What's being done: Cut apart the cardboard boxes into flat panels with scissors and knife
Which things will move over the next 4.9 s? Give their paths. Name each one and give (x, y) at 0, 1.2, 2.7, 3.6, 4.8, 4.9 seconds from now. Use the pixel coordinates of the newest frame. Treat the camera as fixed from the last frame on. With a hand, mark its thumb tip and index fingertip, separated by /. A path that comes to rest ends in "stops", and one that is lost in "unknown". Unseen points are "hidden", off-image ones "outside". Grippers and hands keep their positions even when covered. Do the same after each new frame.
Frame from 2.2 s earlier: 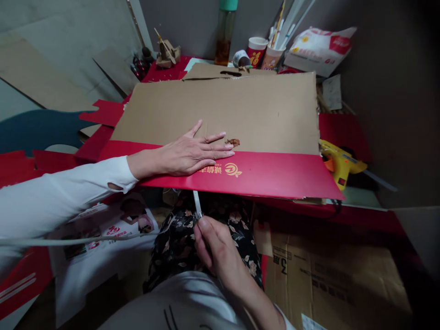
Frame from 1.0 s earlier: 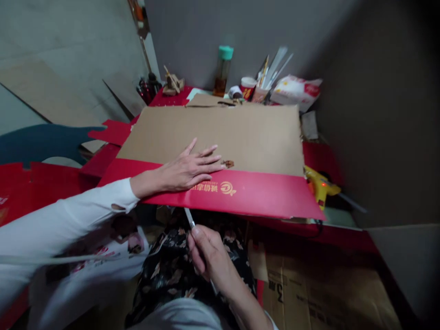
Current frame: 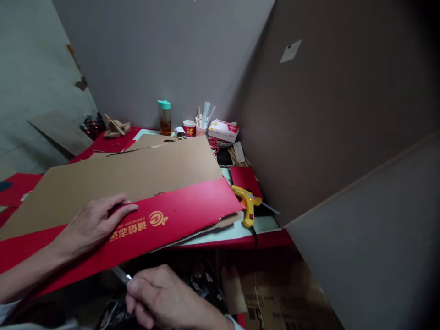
metal utility knife: (125, 277) (175, 247) (171, 261) (174, 255) (182, 261) (187, 258)
right hand: (130, 283)/(131, 311) (174, 248)/(173, 277) (171, 265)/(174, 302) (175, 257)/(174, 278) (186, 265)/(187, 289) (188, 263)/(187, 285)

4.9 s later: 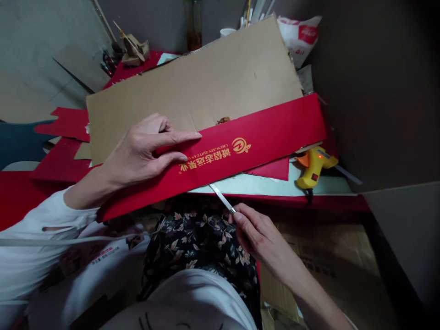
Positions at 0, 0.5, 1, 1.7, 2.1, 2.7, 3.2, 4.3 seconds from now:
metal utility knife: (228, 205) (194, 199) (219, 205) (219, 206) (231, 211) (212, 197) (202, 203) (187, 209)
large brown and red cardboard panel: (198, 112) (203, 114) (202, 111) (207, 113) (206, 116) (207, 117) (205, 116) (208, 121)
left hand: (189, 155)/(203, 138) (188, 153)/(204, 141) (198, 163)/(190, 147) (191, 146)/(181, 153) (190, 146)/(180, 154) (190, 147)/(183, 153) (194, 151)/(191, 150) (201, 157)/(215, 150)
right hand: (230, 210)/(230, 228) (195, 199)/(192, 217) (221, 209)/(218, 229) (225, 213)/(220, 233) (234, 217)/(231, 239) (212, 199)/(208, 216) (204, 202)/(202, 224) (189, 211)/(190, 233)

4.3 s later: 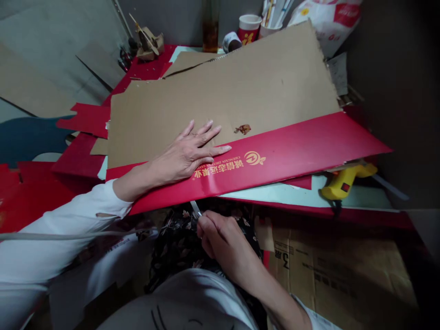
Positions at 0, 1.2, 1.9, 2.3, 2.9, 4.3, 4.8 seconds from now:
metal utility knife: (197, 212) (192, 206) (182, 200) (179, 209) (170, 203) (154, 210) (156, 209)
large brown and red cardboard panel: (223, 119) hidden (216, 111) (216, 114) hidden (214, 112) (205, 115)
right hand: (198, 214)/(200, 238) (193, 209)/(195, 233) (183, 202)/(182, 225) (179, 209)/(178, 232) (170, 206)/(168, 227) (156, 211)/(155, 234) (156, 208)/(154, 229)

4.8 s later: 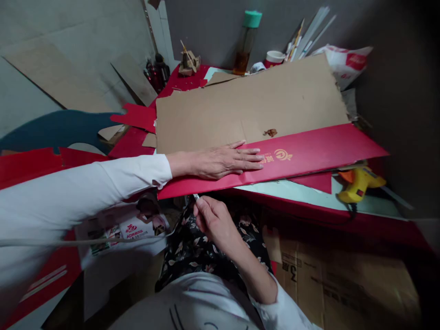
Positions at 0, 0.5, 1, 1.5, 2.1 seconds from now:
metal utility knife: (197, 198) (192, 199) (183, 200) (177, 200) (170, 201)
right hand: (197, 196)/(195, 215) (191, 201)/(189, 222) (182, 203)/(181, 225) (175, 202)/(174, 223) (169, 204)/(166, 225)

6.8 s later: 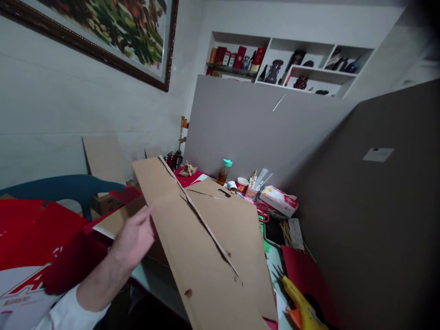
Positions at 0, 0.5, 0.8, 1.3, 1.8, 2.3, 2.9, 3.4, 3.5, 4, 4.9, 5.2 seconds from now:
metal utility knife: hidden hidden hidden outside (271, 301) outside outside outside outside outside outside outside
long narrow cardboard strip: (184, 247) (170, 240) (168, 257) (157, 229) (169, 222) (168, 241) (177, 244) (183, 248) (186, 248) (190, 253) (196, 256) (196, 258)
left hand: (159, 204)/(164, 194) (168, 223)/(169, 209) (173, 233)/(177, 222) (175, 225)/(181, 210) (174, 208)/(172, 203) (187, 254)/(198, 247) (192, 298)/(193, 305) (210, 322)/outside outside outside outside outside

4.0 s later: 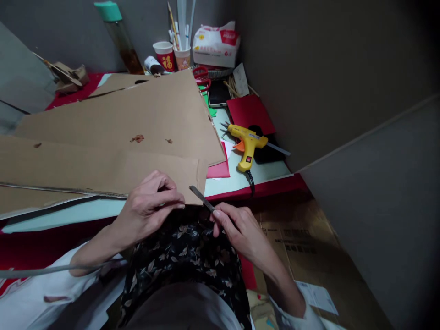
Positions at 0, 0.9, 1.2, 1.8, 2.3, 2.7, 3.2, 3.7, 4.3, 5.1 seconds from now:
metal utility knife: (206, 203) (206, 208) (203, 206) (203, 211) (201, 208) (206, 209) (206, 210) (208, 206) (189, 229) (209, 214)
long narrow cardboard strip: (82, 169) (95, 166) (94, 168) (90, 164) (84, 168) (84, 164) (96, 157) (97, 160) (96, 162) (93, 155)
left hand: (181, 201)/(185, 203) (184, 195)/(186, 200) (188, 197)/(187, 201) (186, 198)/(185, 201) (186, 194)/(181, 196) (196, 197)/(194, 200) (202, 197)/(196, 203) (209, 193)/(199, 195) (207, 190)/(199, 194) (170, 173)/(173, 183)
right hand: (213, 209)/(212, 228) (213, 214)/(214, 232) (211, 212)/(211, 230) (209, 218)/(210, 237) (208, 216)/(206, 233) (213, 214)/(212, 232) (214, 214)/(213, 231) (214, 209)/(214, 227) (205, 225)/(206, 247) (214, 220)/(210, 241)

